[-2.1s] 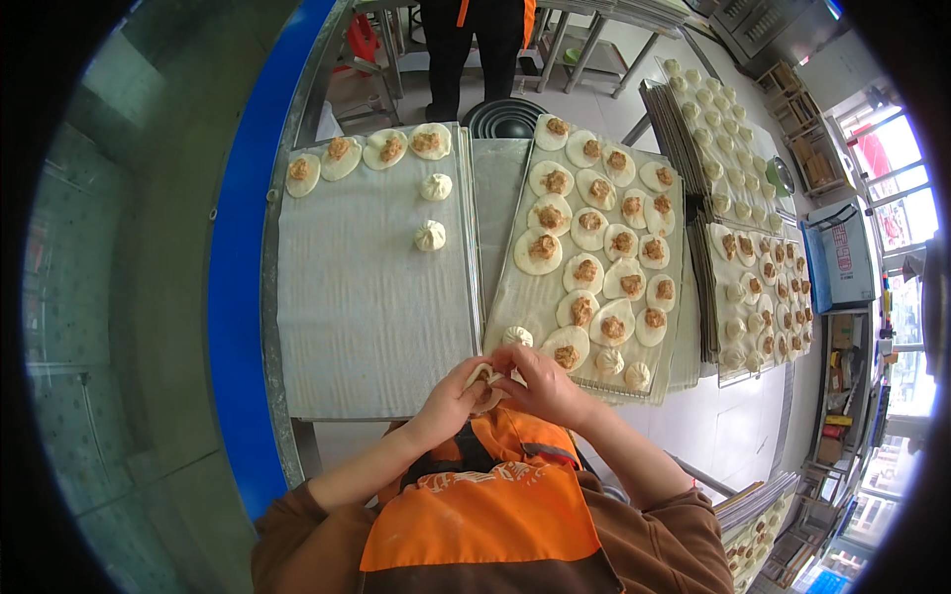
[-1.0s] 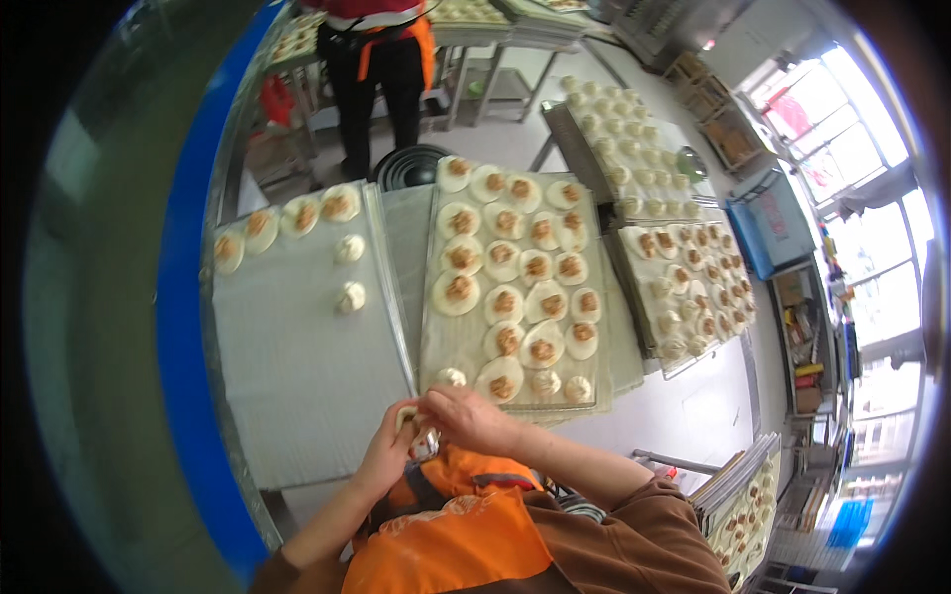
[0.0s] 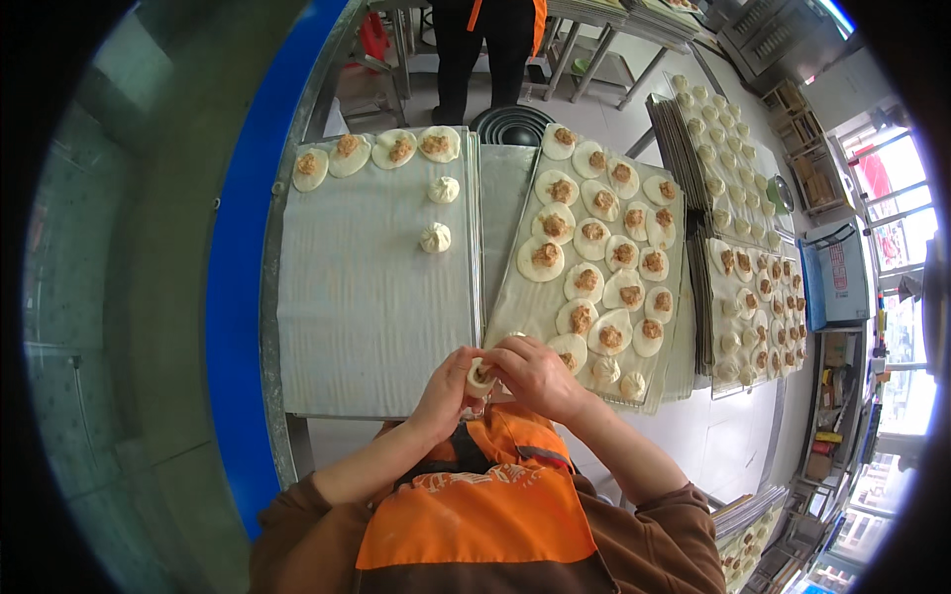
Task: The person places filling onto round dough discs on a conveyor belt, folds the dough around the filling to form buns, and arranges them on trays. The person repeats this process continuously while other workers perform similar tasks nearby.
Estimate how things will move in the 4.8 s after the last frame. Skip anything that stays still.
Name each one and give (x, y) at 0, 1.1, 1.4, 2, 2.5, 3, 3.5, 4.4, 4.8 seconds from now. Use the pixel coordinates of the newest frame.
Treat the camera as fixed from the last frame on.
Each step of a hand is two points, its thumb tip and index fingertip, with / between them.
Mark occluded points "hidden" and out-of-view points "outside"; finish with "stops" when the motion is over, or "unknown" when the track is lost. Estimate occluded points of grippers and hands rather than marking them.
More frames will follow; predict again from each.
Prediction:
pleated dough bun: (480, 377) (459, 379) (454, 383) (464, 380) (523, 312) (525, 304) stops
left hand: (459, 342)/(488, 359) (439, 360)/(472, 361) (438, 355)/(469, 371) (438, 355)/(472, 364) (466, 312)/(479, 311) (540, 271)/(524, 251) (544, 269)/(526, 249) (426, 261)/(418, 256) (372, 290)/(374, 285)
right hand: (500, 380)/(486, 361) (480, 376)/(479, 368) (475, 382)/(471, 371) (482, 382)/(481, 375) (511, 337)/(519, 300) (567, 270)/(566, 258) (561, 269)/(565, 261) (379, 219)/(362, 220) (393, 253)/(380, 253)

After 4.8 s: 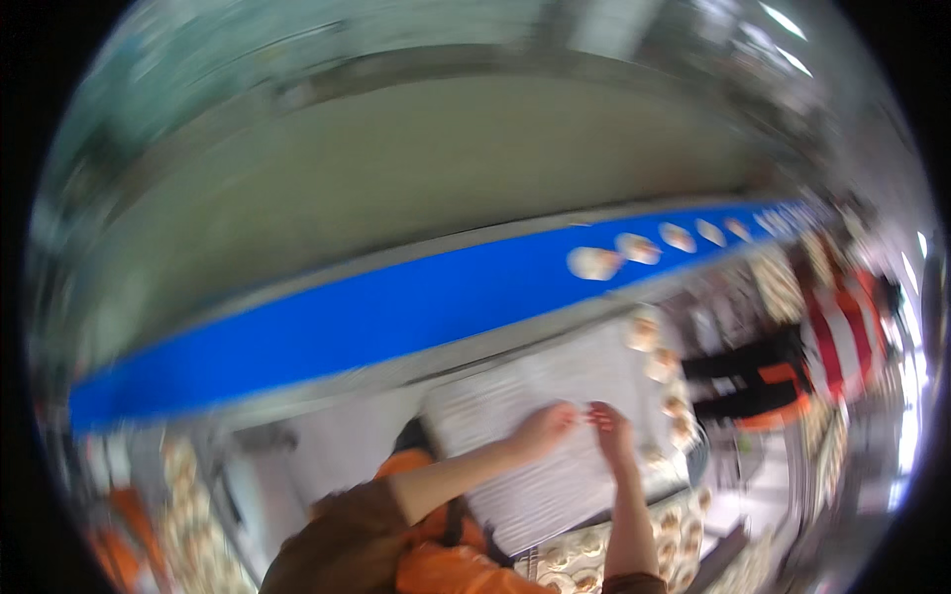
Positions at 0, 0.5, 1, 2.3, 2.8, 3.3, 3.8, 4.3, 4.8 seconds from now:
dough disc with filling: (678, 236) (678, 236) (613, 224) (461, 273) (441, 334) (621, 369) (644, 366) stops
dough disc with filling: (710, 232) (710, 232) (710, 232) (550, 238) (490, 258) (648, 399) stops
dough disc with filling: hidden hidden hidden (689, 212) (689, 212) (689, 212) (689, 212) (552, 266) (508, 282)
dough disc with filling: hidden hidden hidden (705, 208) (705, 208) (705, 208) (705, 208) (615, 242) (573, 240)
left hand: (575, 425)/(576, 422) (547, 286)/(549, 265) (586, 260)/(581, 241) (443, 310)/(444, 297) (421, 344)/(426, 334) (620, 381)/(622, 370) (641, 355)/(648, 334) (558, 266)/(544, 256) (477, 310)/(483, 285)
right hand: (595, 418)/(590, 406) (612, 341)/(610, 334) (648, 281)/(646, 275) (545, 273)/(542, 266) (458, 278)/(466, 271) (636, 404)/(644, 402) (650, 396)/(669, 383) (624, 236)/(626, 248) (548, 250)/(563, 247)

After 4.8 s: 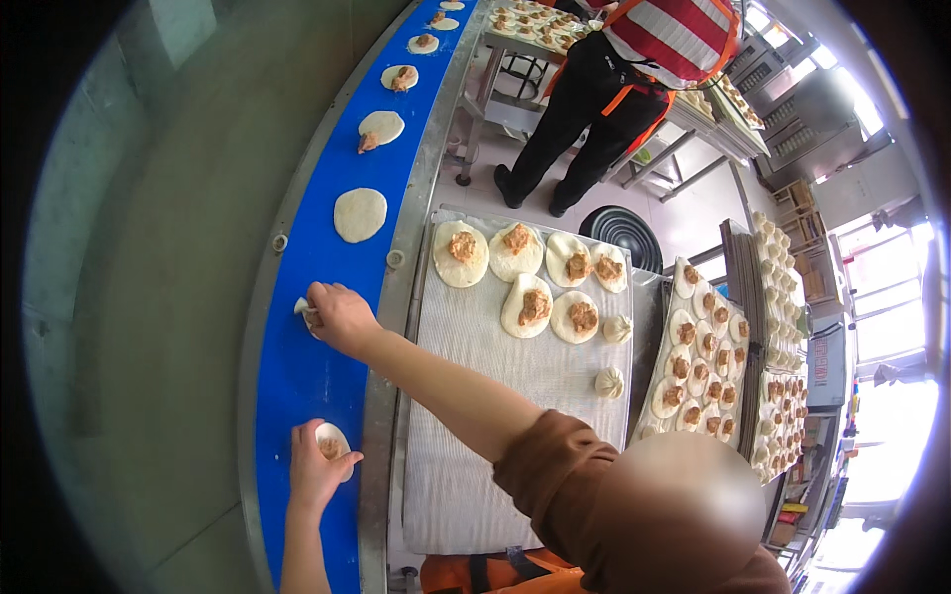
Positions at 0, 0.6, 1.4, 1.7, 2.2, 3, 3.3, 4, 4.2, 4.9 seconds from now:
dough disc with filling: (330, 444) (453, 433) (460, 392) stops
dough disc with filling: (309, 312) (454, 324) stops
dough disc with filling: (380, 129) (380, 129) (380, 129) (291, 416) (296, 502) (528, 411) (515, 379) stops
dough disc with filling: (422, 43) (422, 43) (422, 43) (422, 43) (341, 279) (566, 393) stops
dough disc with filling: hidden hidden (342, 78) (342, 78) (342, 78) (342, 78) (342, 78) (295, 425) (308, 458) (354, 557)
dough disc with filling: hidden hidden (378, 47) (378, 47) (378, 47) (378, 47) (378, 47) (335, 332) (322, 377) (590, 472)
lump of meat filling: (367, 143) (367, 143) (285, 395) (291, 423) (302, 501) (519, 407) (514, 374) stops
left hand: (350, 453)/(323, 429) (454, 430)/(450, 402) (319, 388)/(302, 368) (324, 423)/(303, 400) (327, 505)/(294, 489) (532, 410)/(520, 384) (501, 360)/(487, 332) (325, 418)/(307, 405) (319, 456)/(290, 438) (341, 556)/(322, 532)
right hand: (312, 320)/(316, 299) (447, 322)/(448, 294) (359, 247)/(342, 227) (341, 272)/(324, 264) (335, 283)/(354, 260) (564, 401)/(558, 378) (570, 375)/(568, 343) (322, 318)/(341, 298) (312, 365)/(320, 343) (569, 471)/(559, 451)

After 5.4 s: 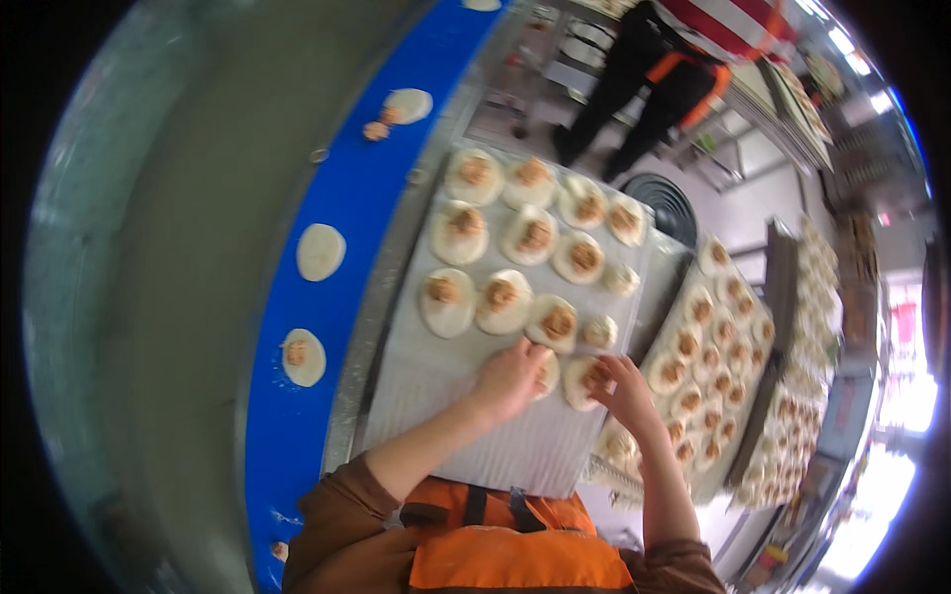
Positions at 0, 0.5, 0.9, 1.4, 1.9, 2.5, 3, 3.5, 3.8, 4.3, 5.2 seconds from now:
dough disc with filling: (553, 322) (553, 322) (554, 322) (570, 304) stops
dough disc with filling: hidden (444, 34) (444, 34) (444, 34) (444, 34) (444, 34) (263, 326) (271, 407) (256, 451) (361, 407) (418, 360)
dough disc with filling: hidden hidden hidden hidden outside outside outside (386, 103) (365, 137) (315, 208) (475, 371)
left hand: (547, 381)/(545, 351) (374, 372)/(373, 364) (452, 405)/(453, 395) (428, 403)/(430, 392) (361, 253)/(358, 243) (365, 226)/(355, 221) (326, 360)/(296, 333) (315, 448)/(298, 430) (291, 491)/(285, 475) (378, 427)/(381, 410) (426, 365)/(415, 327)
right hand: (590, 392)/(599, 360) (564, 355)/(587, 342) (560, 324)/(574, 303) (573, 311)/(584, 287) (562, 269)/(568, 244) (412, 195)/(411, 185) (428, 108)/(430, 96) (428, 94)/(430, 95) (389, 136)/(408, 120) (326, 207)/(341, 188) (491, 347)/(497, 319)

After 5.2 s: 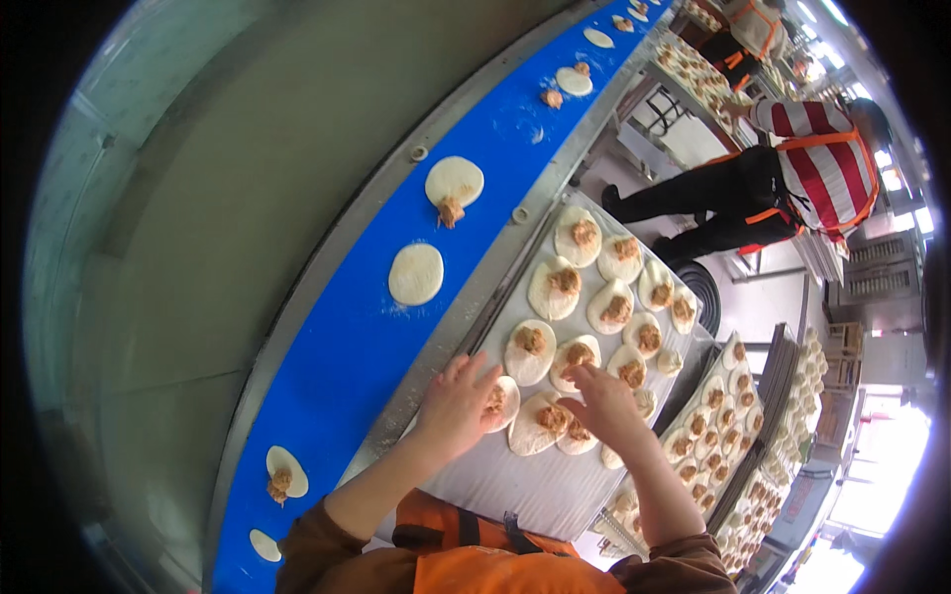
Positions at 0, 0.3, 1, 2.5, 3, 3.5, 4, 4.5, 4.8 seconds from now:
dough disc with filling: (453, 181) (453, 181) (348, 336) (440, 480) (475, 443) (466, 441) stops
dough disc with filling: (574, 80) (574, 80) (574, 80) (375, 356) (549, 482) (548, 470) stops
left hand: (491, 404)/(491, 367) (424, 282)/(416, 246) (346, 345)/(333, 316) (445, 495)/(448, 467) (468, 453)/(470, 420) (455, 446)/(454, 416) (362, 376)/(340, 343) (320, 431)/(301, 393) (297, 463)/(279, 428)
right hand: (559, 401)/(570, 377) (489, 304)/(488, 283) (473, 208)/(465, 200) (379, 355)/(387, 329) (550, 482)/(549, 461) (574, 463)/(582, 448) (535, 389)/(532, 376) (398, 283)/(407, 274) (370, 317)/(369, 300)

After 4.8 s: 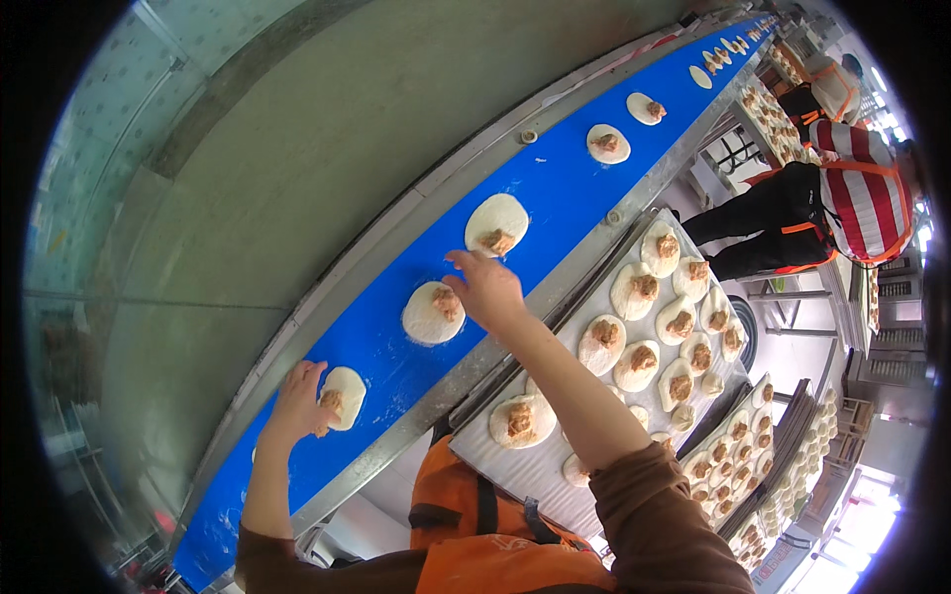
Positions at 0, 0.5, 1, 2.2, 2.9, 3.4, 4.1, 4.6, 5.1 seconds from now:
dough disc with filling: (496, 224) (429, 288) (360, 361) (551, 468) stops
dough disc with filling: (608, 144) (608, 144) (502, 243) (622, 489) (622, 489) (622, 489) (622, 489) (622, 489) hidden
dough disc with filling: (645, 108) (645, 108) (645, 108) (645, 108) (320, 410) (290, 462) (400, 546) (509, 462) (512, 457)
dough disc with filling: (700, 77) (700, 77) (700, 77) (700, 77) (700, 77) (421, 348) (352, 475) (578, 513) (580, 508)
lump of meat filling: hidden (690, 86) (690, 86) (690, 86) (531, 217) (424, 345) (342, 475) (582, 514) (584, 511)
left hand: (332, 412)/(322, 374) (429, 321)/(400, 266) (358, 374)/(343, 344) (537, 471)/(548, 440) (328, 424)/(305, 406) (292, 466)/(274, 444) (377, 548)/(366, 506) (503, 470)/(510, 438) (503, 472)/(508, 436)
right hand: (452, 280)/(454, 264) (445, 279)/(448, 260) (480, 242)/(508, 234) (632, 480)/(645, 461) (529, 227)/(532, 198) (411, 343)/(422, 315) (337, 472)/(334, 454) (568, 517)/(577, 493) (599, 484)/(610, 457)

